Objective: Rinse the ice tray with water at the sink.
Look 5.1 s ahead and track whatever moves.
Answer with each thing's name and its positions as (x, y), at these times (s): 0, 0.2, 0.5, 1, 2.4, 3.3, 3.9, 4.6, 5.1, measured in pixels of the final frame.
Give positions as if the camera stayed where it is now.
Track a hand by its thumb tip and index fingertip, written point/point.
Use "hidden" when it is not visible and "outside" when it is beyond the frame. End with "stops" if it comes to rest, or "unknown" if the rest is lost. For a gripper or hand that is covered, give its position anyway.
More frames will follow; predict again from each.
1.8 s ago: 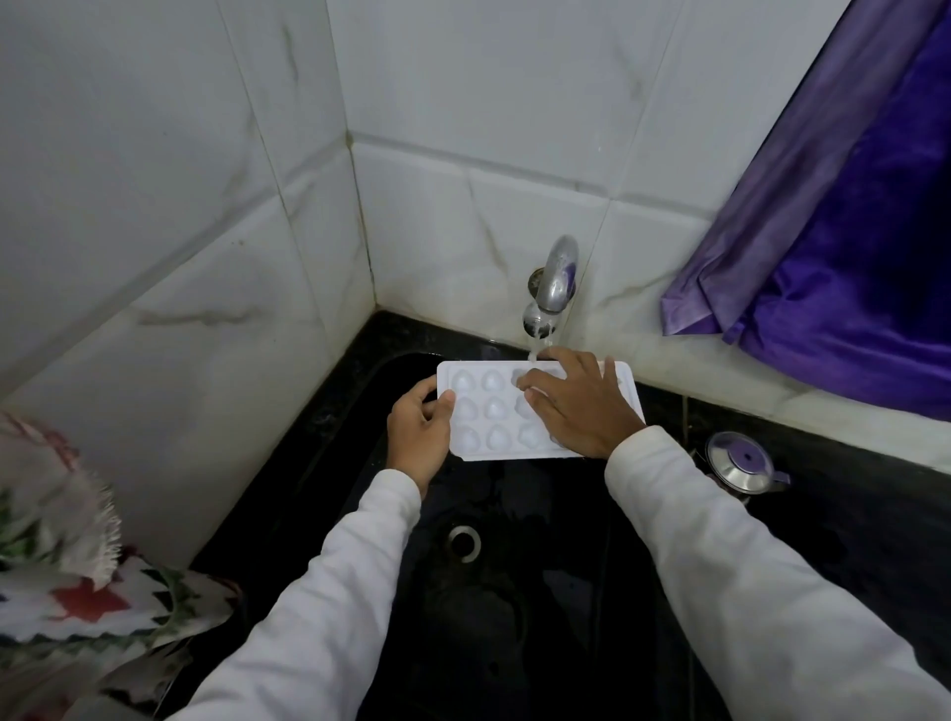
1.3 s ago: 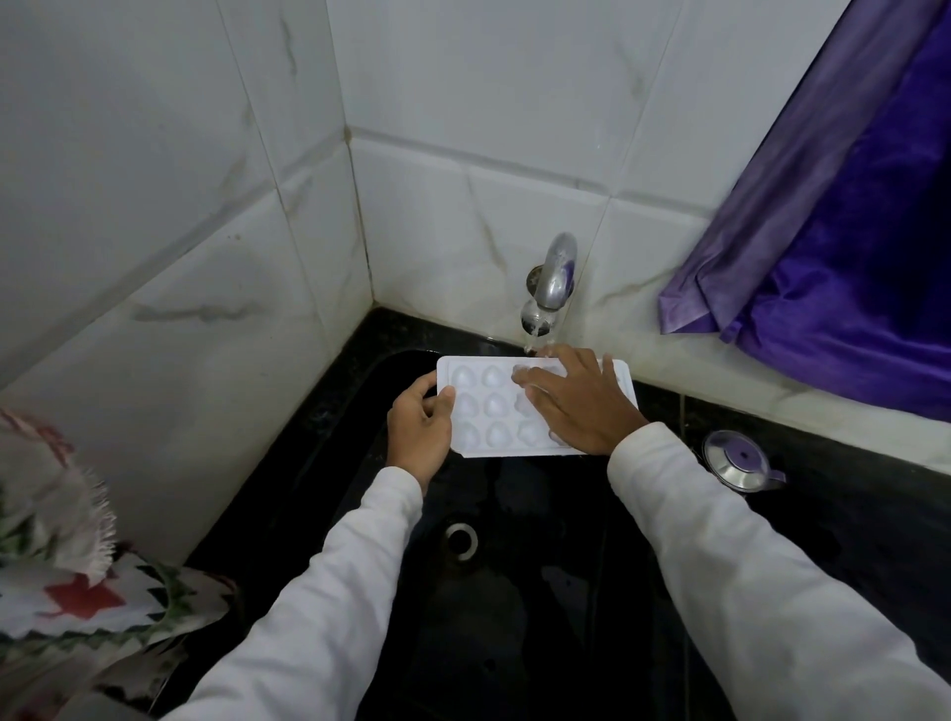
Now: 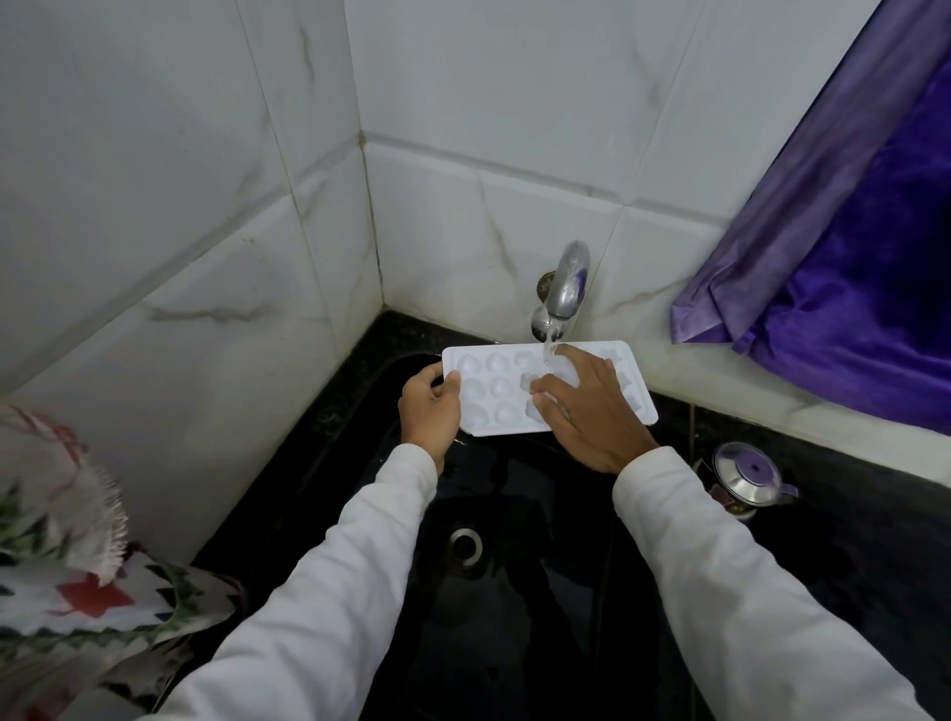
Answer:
white ice cube tray: (545, 387) (542, 389) (542, 389) (537, 376) (547, 395) (554, 450) (554, 467) (580, 411) (583, 416)
left hand: (452, 373)/(462, 367) (450, 376)/(463, 369) (448, 378)/(458, 371) (443, 366)/(454, 359) (454, 377)/(467, 371) (456, 444)/(463, 432) (469, 437)/(470, 404) (490, 387)/(498, 384) (490, 391)/(498, 388)
right hand: (544, 396)/(535, 393) (544, 399)/(525, 388) (543, 399)/(525, 389) (550, 392)/(541, 376) (593, 399)/(593, 385) (645, 479)/(647, 469) (644, 470)/(651, 460) (564, 394)/(541, 391) (552, 397)/(534, 394)

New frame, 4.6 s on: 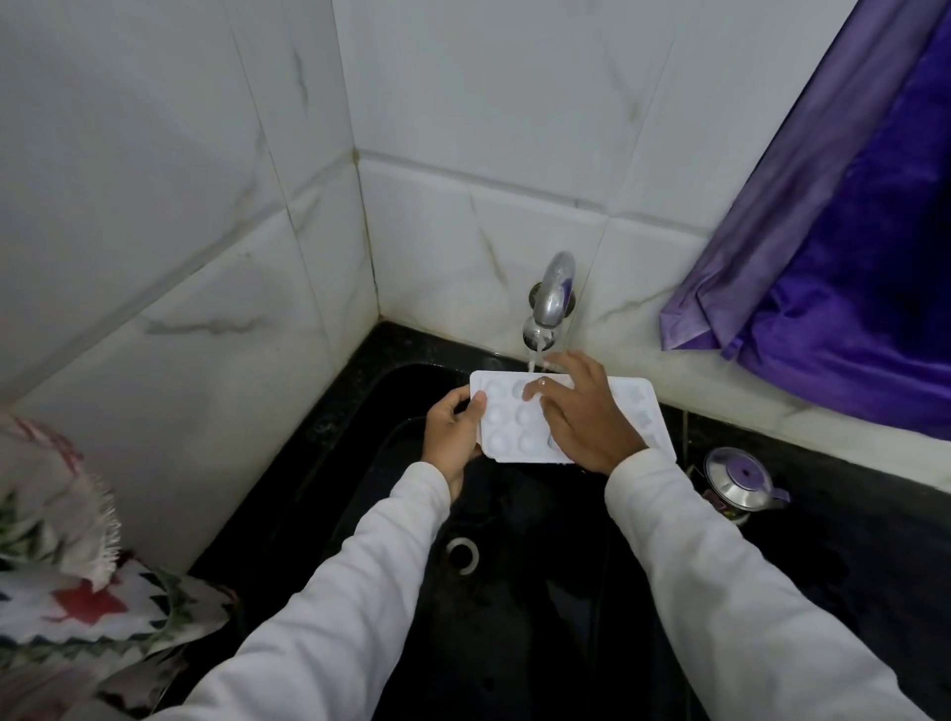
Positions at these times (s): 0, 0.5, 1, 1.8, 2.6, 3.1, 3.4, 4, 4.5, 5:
white ice cube tray: (571, 418) (574, 423) (572, 420) (568, 391) (563, 395) (551, 388) (554, 387) (545, 424) (531, 482) (542, 457)
left hand: (482, 396)/(490, 392) (481, 399)/(490, 396) (477, 396)/(488, 392) (479, 373)/(487, 370) (473, 378)/(481, 372) (467, 373)/(474, 373) (469, 374)/(476, 372) (455, 411)/(466, 407) (438, 463)/(448, 449) (436, 455)/(443, 440)
right hand: (554, 401)/(533, 398) (542, 405)/(525, 402) (540, 400)/(525, 396) (542, 402)/(528, 399) (533, 404)/(521, 406) (542, 416)/(523, 413) (533, 415)/(520, 415) (616, 425)/(627, 403) (598, 484)/(611, 479) (619, 471)/(629, 469)

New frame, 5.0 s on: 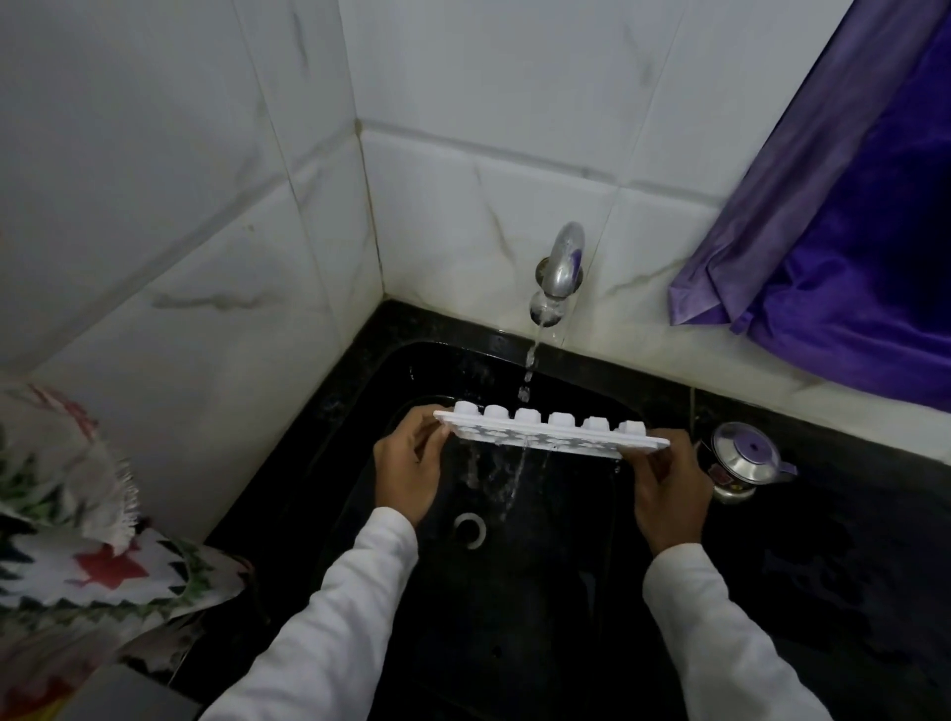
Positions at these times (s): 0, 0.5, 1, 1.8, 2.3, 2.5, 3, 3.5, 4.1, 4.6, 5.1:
white ice cube tray: (550, 431) (543, 439) (551, 464) (607, 419) (600, 416) (600, 409) (598, 402) (603, 386) (598, 390) (586, 367) (589, 377)
left hand: (444, 430)/(451, 415) (437, 430)/(446, 416) (461, 428)/(474, 411) (510, 386)/(525, 384) (506, 383)/(520, 379) (503, 379)/(517, 376) (503, 373)/(515, 370) (509, 362)/(524, 359) (505, 365)/(519, 362) (497, 357)/(510, 355) (500, 359)/(514, 357)
right hand: (627, 444)/(637, 443) (613, 461)/(630, 461) (629, 468)/(638, 460) (551, 386)/(529, 387) (543, 383)/(522, 384) (538, 380)/(517, 381) (552, 375)/(537, 380) (543, 388)/(524, 386) (535, 389)/(518, 388) (544, 392)/(535, 381) (522, 400)/(518, 408)

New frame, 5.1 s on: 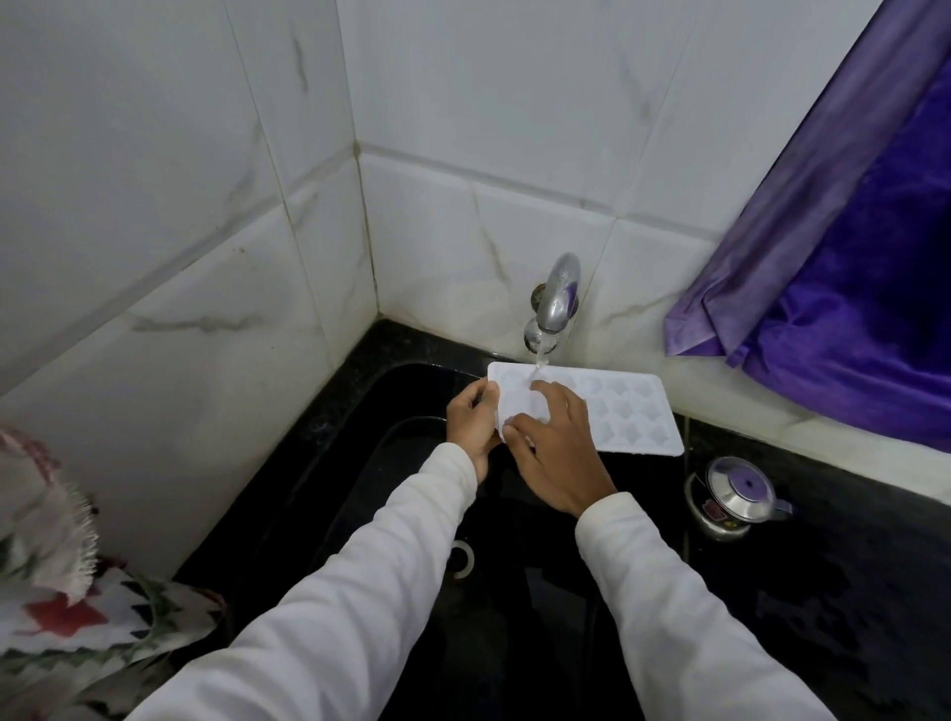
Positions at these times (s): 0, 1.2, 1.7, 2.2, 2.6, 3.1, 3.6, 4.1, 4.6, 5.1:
white ice cube tray: (582, 407) (542, 482) (527, 499) (515, 467) (520, 448) (560, 446) (579, 466) (584, 452) (565, 443) (544, 440)
left hand: (493, 387)/(506, 384) (438, 478)/(438, 470) (423, 499)/(422, 495) (417, 462)/(419, 443) (432, 448)/(433, 424) (470, 443)/(471, 416) (489, 457)/(487, 430) (495, 438)/(499, 415) (473, 435)/(483, 413) (452, 435)/(459, 413)
right hand: (513, 430)/(510, 438) (624, 504)/(635, 500) (631, 539)/(621, 515) (617, 506)/(606, 479) (610, 466)/(610, 453) (650, 468)/(648, 454) (671, 489)/(669, 476) (677, 479)/(676, 465) (657, 467)/(657, 452) (636, 458)/(633, 441)

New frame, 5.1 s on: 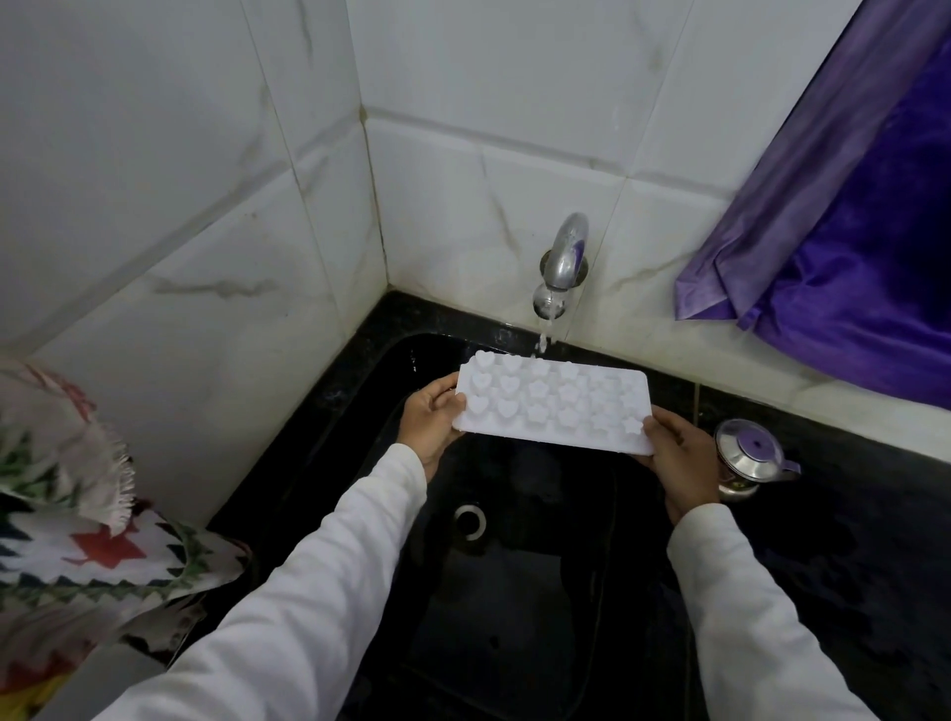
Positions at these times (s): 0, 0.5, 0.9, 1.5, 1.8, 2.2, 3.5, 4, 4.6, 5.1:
white ice cube tray: (553, 403) (520, 399) (496, 399) (503, 426) (511, 427) (495, 414) (478, 402) (504, 388) (539, 375) (564, 382)
left hand: (462, 399)/(469, 378) (432, 410)/(432, 386) (413, 417)/(406, 393) (411, 434)/(413, 416) (419, 430)/(423, 410) (406, 420)/(406, 398) (398, 427)/(394, 413) (427, 407)/(422, 392) (449, 384)/(450, 368) (474, 388)/(474, 363)
right hand: (644, 421)/(642, 404) (610, 410)/(603, 392) (589, 407)/(584, 387) (588, 439)/(590, 426) (590, 446)/(592, 434) (582, 416)/(579, 401) (559, 380)/(550, 372) (590, 380)/(581, 375) (625, 392)/(619, 382) (648, 410)/(648, 396)

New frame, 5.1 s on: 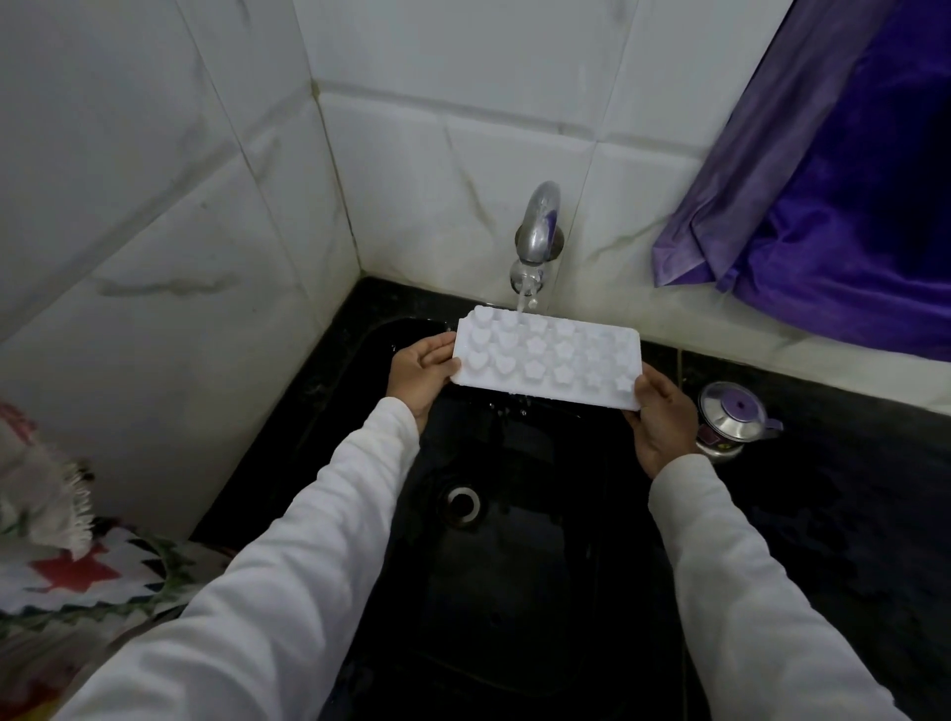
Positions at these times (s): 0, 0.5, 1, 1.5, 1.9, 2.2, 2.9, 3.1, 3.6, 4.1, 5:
white ice cube tray: (547, 358) (571, 369) (583, 369) (543, 369) (498, 374) (469, 384) (501, 434) (516, 426) (510, 411) (478, 465) (466, 448)
left hand: (456, 371)/(454, 346) (476, 370)/(481, 345) (485, 362)/(493, 336) (445, 369)/(450, 344) (403, 383)/(407, 356) (373, 405)/(375, 375) (405, 440)/(404, 410) (414, 429)/(421, 399) (405, 393)/(413, 383) (395, 441)/(394, 434) (387, 440)/(375, 403)
right hand: (632, 380)/(631, 365) (654, 404)/(657, 385) (660, 408)/(664, 389) (621, 405)/(626, 389) (583, 403)/(587, 384) (554, 404)/(557, 383) (585, 462)/(588, 440) (592, 455)/(605, 430) (613, 428)/(603, 421) (576, 477)/(546, 467) (538, 264)/(528, 271)

